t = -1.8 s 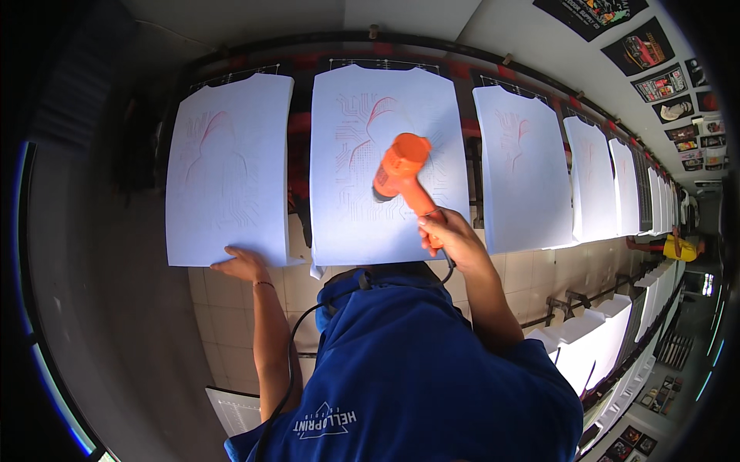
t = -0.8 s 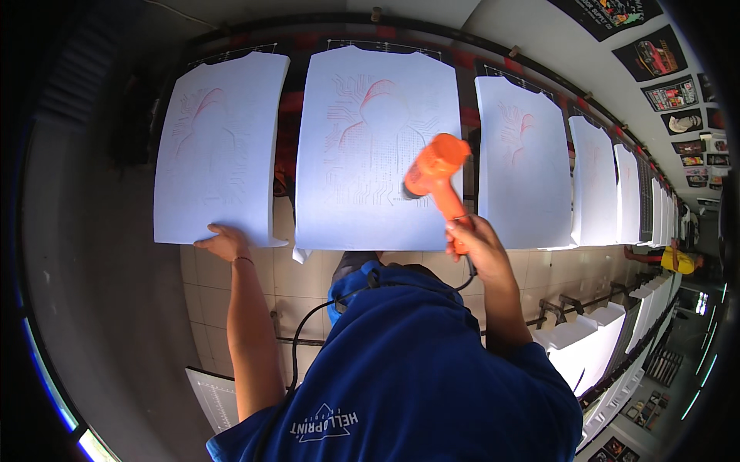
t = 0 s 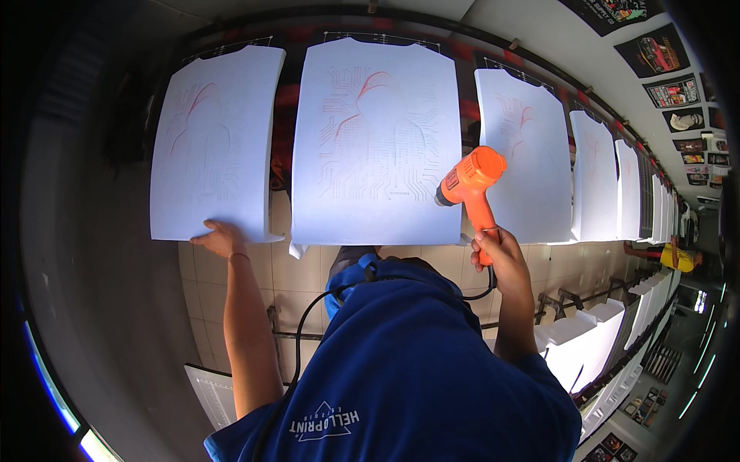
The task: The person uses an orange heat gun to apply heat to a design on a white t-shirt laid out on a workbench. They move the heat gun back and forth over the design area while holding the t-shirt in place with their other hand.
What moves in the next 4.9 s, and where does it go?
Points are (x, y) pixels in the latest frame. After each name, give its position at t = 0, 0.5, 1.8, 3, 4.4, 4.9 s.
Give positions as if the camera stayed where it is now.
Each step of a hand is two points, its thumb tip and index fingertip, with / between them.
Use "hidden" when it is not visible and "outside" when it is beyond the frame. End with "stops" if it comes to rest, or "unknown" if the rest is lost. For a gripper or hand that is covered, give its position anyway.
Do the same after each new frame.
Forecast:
orange heat gun: (472, 184) (446, 157) (391, 159) (571, 141) (587, 112) (569, 104)
left hand: (206, 218)/(193, 241) (206, 218)/(193, 241) (206, 222)/(189, 241) (288, 243)/(268, 256) (336, 234)/(310, 246) (364, 205)/(334, 210)
right hand: (479, 234)/(476, 237) (454, 209)/(453, 211) (407, 214)/(405, 217) (576, 181)/(563, 175) (589, 126)/(583, 123) (575, 122)/(566, 120)

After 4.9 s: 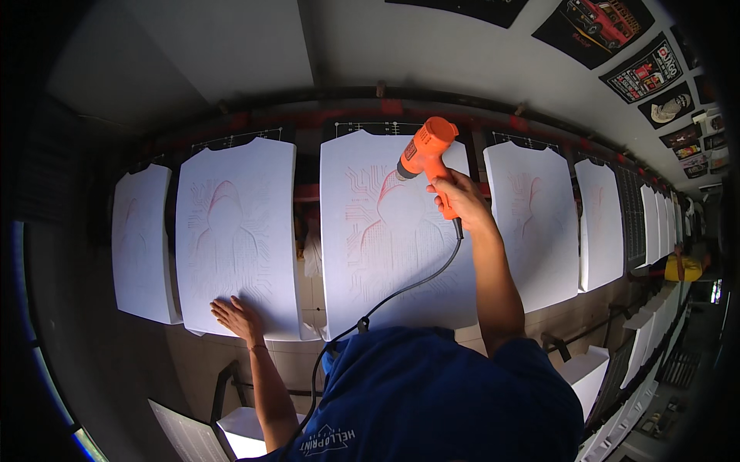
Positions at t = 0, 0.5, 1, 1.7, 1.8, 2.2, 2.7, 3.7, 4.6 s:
orange heat gun: (429, 155) (463, 161) (484, 174) (486, 187) (476, 185) (477, 195) (448, 205) (478, 218) (485, 228)
left hand: (233, 298)/(214, 301) (248, 289)/(227, 287) (225, 298)/(207, 299) unknown
right hand: (435, 181)/(431, 177) (464, 185)/(462, 183) (482, 195)/(481, 192) (486, 210)/(483, 203) (475, 212)/(473, 204) (478, 223)/(475, 216) (455, 235)/(451, 226) (479, 249)/(476, 240) (486, 258)/(483, 247)

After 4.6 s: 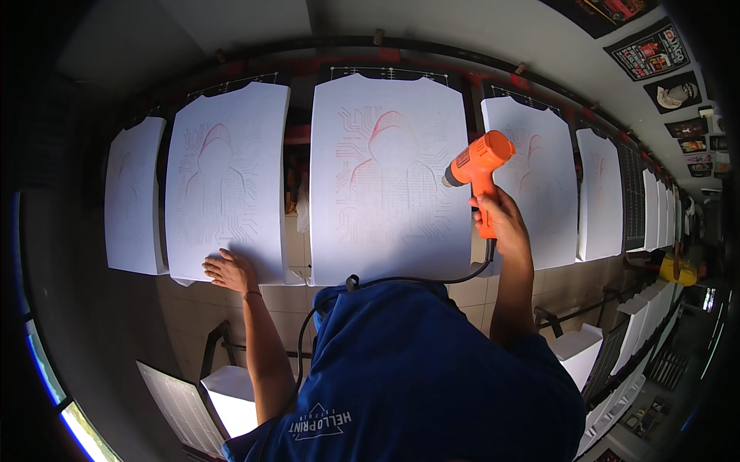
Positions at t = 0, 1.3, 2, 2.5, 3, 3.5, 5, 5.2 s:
orange heat gun: (480, 166) (424, 178) (487, 188) (394, 196) (479, 201) (402, 205) (390, 219) (390, 228)
right hand: (480, 196)/(478, 187) (434, 214)/(428, 204) (487, 220)/(483, 209) (411, 236)/(403, 221) (483, 235)/(479, 223) (419, 247)/(412, 231) (412, 261)/(403, 244) (419, 262)/(409, 245)

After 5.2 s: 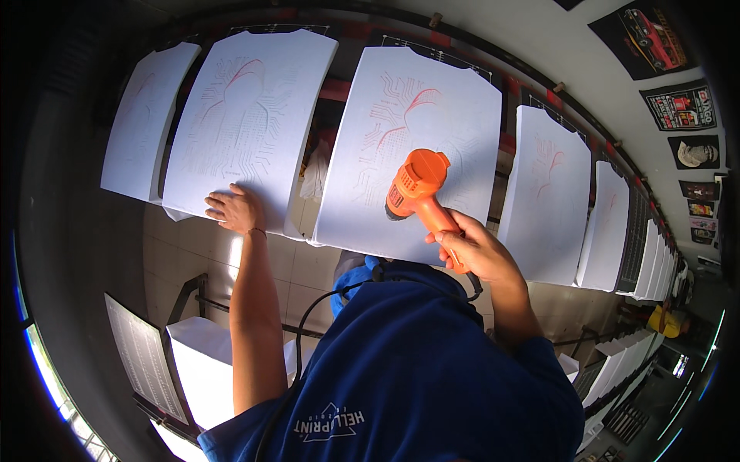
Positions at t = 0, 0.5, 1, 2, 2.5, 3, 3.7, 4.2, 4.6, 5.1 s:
orange heat gun: (417, 192) (436, 195) (452, 197) (477, 180) (486, 194) (496, 218) (505, 210) (498, 174) (413, 168) (531, 192)
right hand: (441, 233)/(431, 215) (455, 234)/(448, 217) (467, 236)/(460, 221) (486, 225)/(479, 212) (492, 238)/(487, 225) (504, 255)/(498, 242) (505, 245)/(501, 232) (482, 206)/(482, 198) (426, 218)/(419, 215) (535, 235)/(523, 219)

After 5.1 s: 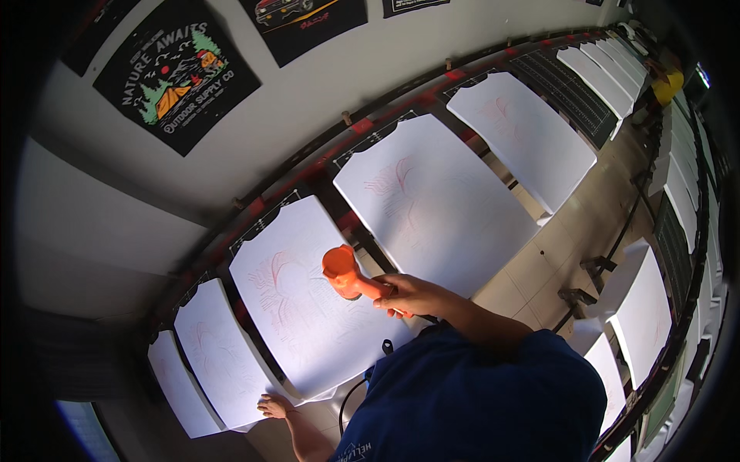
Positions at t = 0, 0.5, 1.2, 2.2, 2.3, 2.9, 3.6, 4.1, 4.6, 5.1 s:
orange heat gun: (348, 278) (446, 116) (438, 104) (428, 119) (416, 131) (436, 125) (435, 138) (459, 130) (469, 130) (466, 143)
left hand: (268, 392)/(266, 400) (339, 374)/(333, 385) (358, 371)/(361, 370) (358, 362)/(361, 355) (357, 362)/(361, 351) stops
right hand: (379, 305)/(376, 291) (461, 143)/(463, 149) (452, 119)/(455, 129) (447, 133)/(451, 141) (439, 142)/(442, 151) (457, 141)/(460, 148) (462, 151)/(465, 160) (480, 148)/(481, 156) (487, 151)/(490, 158) (490, 162)/(491, 169)

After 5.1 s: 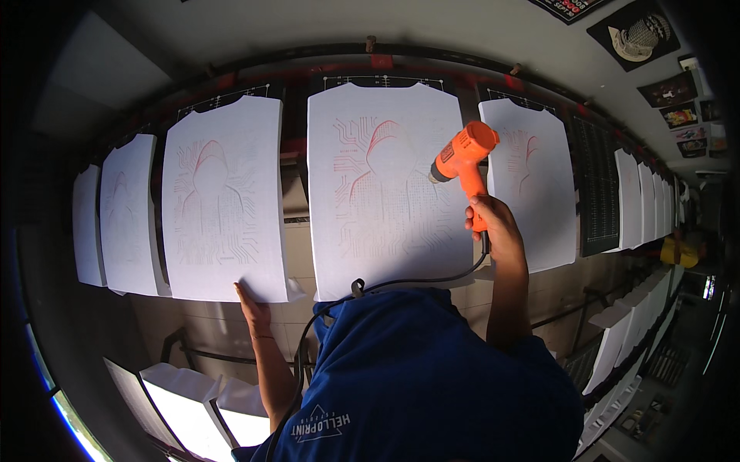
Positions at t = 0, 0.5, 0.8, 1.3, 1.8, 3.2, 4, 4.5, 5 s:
orange heat gun: (465, 159) (405, 168) (467, 171) (398, 180) (485, 185) (410, 211) (407, 222) (458, 223) (456, 228)
left hand: (234, 284)/(247, 274) (243, 302)/(259, 283) (313, 300)/(309, 306) (294, 302)/(310, 300) (216, 294)/(229, 293) (220, 280)/(227, 296) stops
right hand: (474, 198)/(469, 204) (432, 211)/(428, 218) (476, 212)/(471, 218) (422, 225)/(419, 232) (488, 224)/(482, 228) (436, 255)/(433, 258) (435, 269)/(433, 271) (470, 268)/(467, 269) (470, 273)/(466, 276)

